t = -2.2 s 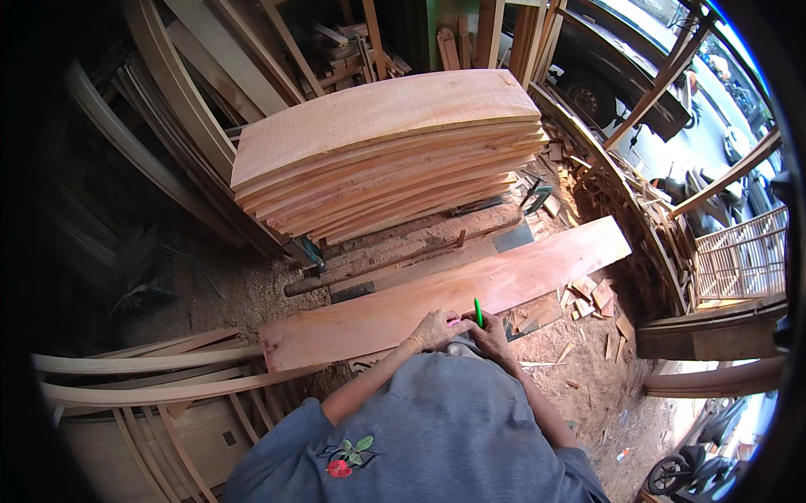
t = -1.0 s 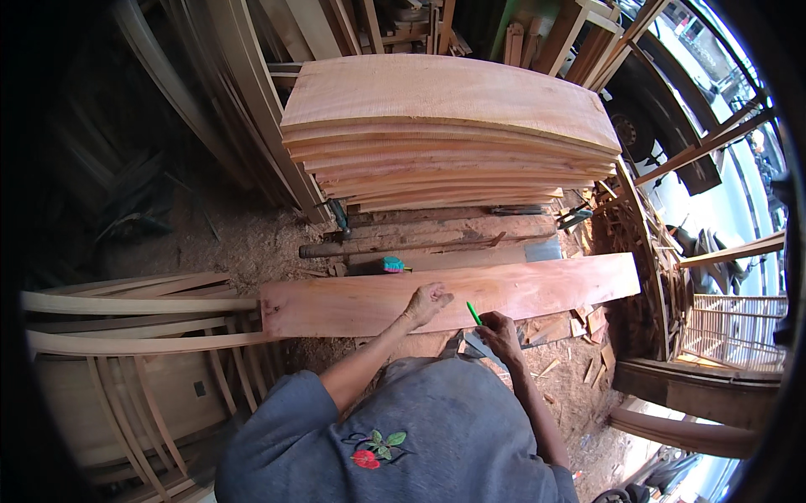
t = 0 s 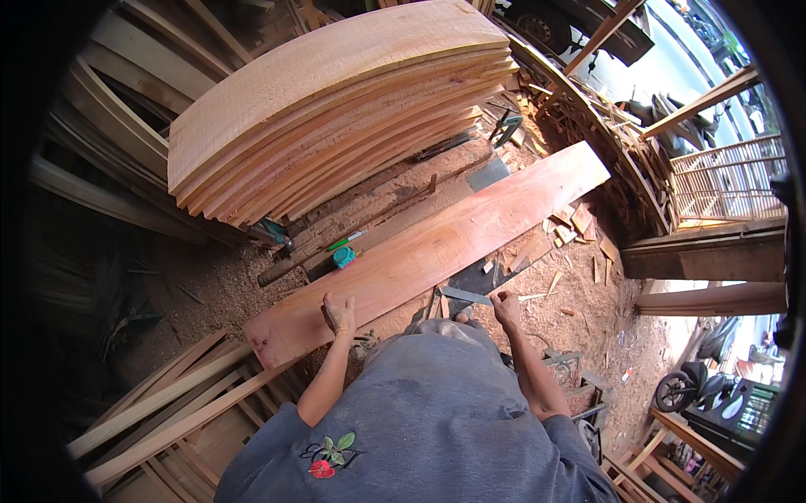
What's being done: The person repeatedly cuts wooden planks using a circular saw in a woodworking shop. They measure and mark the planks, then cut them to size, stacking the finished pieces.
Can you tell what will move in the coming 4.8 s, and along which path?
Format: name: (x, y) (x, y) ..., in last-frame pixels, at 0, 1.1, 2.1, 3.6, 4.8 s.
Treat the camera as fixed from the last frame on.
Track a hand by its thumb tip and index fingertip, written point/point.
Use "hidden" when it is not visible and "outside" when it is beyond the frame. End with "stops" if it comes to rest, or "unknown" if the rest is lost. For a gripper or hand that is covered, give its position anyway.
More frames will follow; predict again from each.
long pinkish wooden plank: (428, 253) (438, 243) (435, 242) (450, 220) (462, 213)
metal bevel square: (461, 296) (370, 228) (375, 248) stops
thin wood strip: (520, 255) (520, 255) (512, 258) (537, 252) (499, 247)
left hand: (351, 299)/(327, 291) (330, 326)/(318, 325) (321, 337)/(317, 340) (378, 323)/(372, 327) (423, 287)/(413, 292)
right hand: (492, 296)/(499, 295) (402, 239)/(395, 230) (506, 277)/(510, 277) (552, 273)/(555, 272) (547, 438)/(551, 438)

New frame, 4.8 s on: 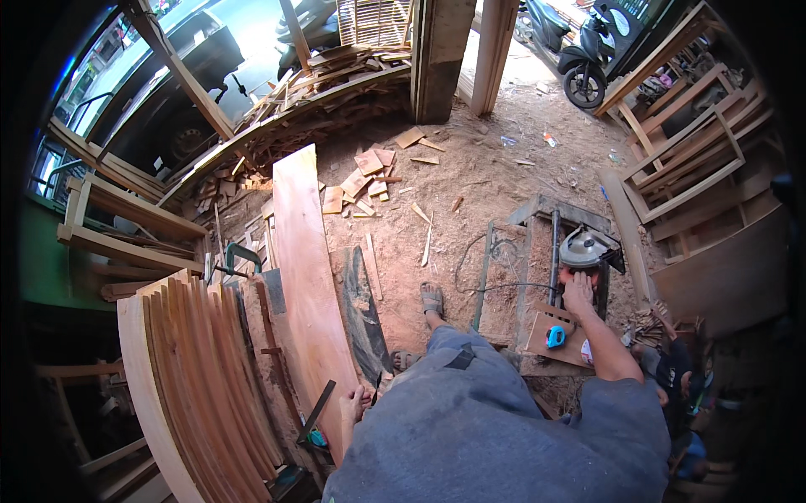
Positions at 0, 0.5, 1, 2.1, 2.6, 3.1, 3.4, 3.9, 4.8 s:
long pinkish wooden plank: (312, 314) (306, 293) (313, 259) (308, 267) (308, 267) (308, 267) (312, 240) (322, 272) (320, 271)
red and grey circular saw: (584, 255) (585, 254) (581, 261) (610, 246) (547, 177) (423, 122) (372, 113) (340, 110) (310, 122)
left hand: (361, 384)/(365, 391) (360, 356)/(360, 360) (390, 277)/(392, 288) (351, 245)/(352, 263) (358, 290)/(365, 306) (300, 231)/(296, 243) (294, 213)/(280, 224) (310, 239)/(295, 248) (310, 235)/(286, 247)
right hand: (567, 289)/(570, 282) (565, 283)/(565, 284) (554, 275)/(554, 269) (588, 272)/(588, 263) (551, 192)/(551, 197) (449, 143)/(452, 147) (400, 131)/(407, 134) (370, 129)/(372, 129) (325, 172)/(333, 178)

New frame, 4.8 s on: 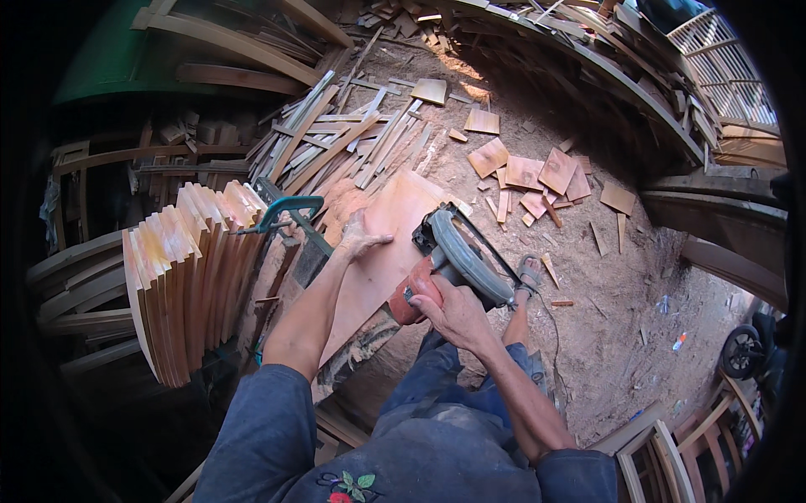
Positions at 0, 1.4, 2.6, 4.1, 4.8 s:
long pinkish wooden plank: (359, 289) (353, 290) (343, 303) (335, 314) (336, 313)
red and grey circular saw: (451, 267) (459, 259) (446, 254) (430, 230) (423, 217)
left hand: (390, 238)/(363, 212) (384, 238)/(355, 211) (382, 242)/(355, 213) (366, 222)/(361, 215) (361, 219)/(363, 218)
right hand: (418, 300)/(433, 289) (414, 298)/(436, 292) (404, 291)/(427, 285) (380, 257)/(406, 256) (366, 242)/(393, 245)

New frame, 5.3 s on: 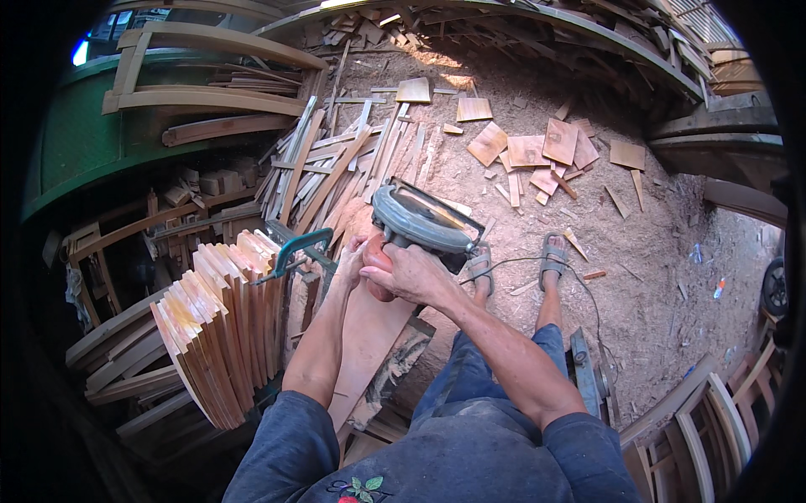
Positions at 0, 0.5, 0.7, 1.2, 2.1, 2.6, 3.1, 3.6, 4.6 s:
long pinkish wooden plank: (366, 336) (367, 335) (366, 334) (367, 329) (370, 327) (381, 305) (387, 284) (396, 284) (404, 278)
red and grey circular saw: (417, 231) (409, 227) (407, 226) (400, 221) (376, 213) (496, 238) (583, 279) (558, 285) (510, 307)
left hand: (369, 241)/(369, 237) (364, 245)/(364, 238) (357, 245)/(368, 237) (359, 236)/(373, 234) (360, 231)/(372, 235) (374, 251)/(375, 256) (407, 182)/(400, 190) (391, 234)/(387, 242) (387, 249)/(381, 254)
right hand: (365, 271)/(395, 264) (359, 265)/(388, 260) (357, 263)/(385, 259) (348, 257)/(379, 253) (330, 241)/(358, 238) (485, 274)/(494, 262) (608, 280)/(597, 257) (580, 292)/(572, 264) (523, 329)/(527, 285)

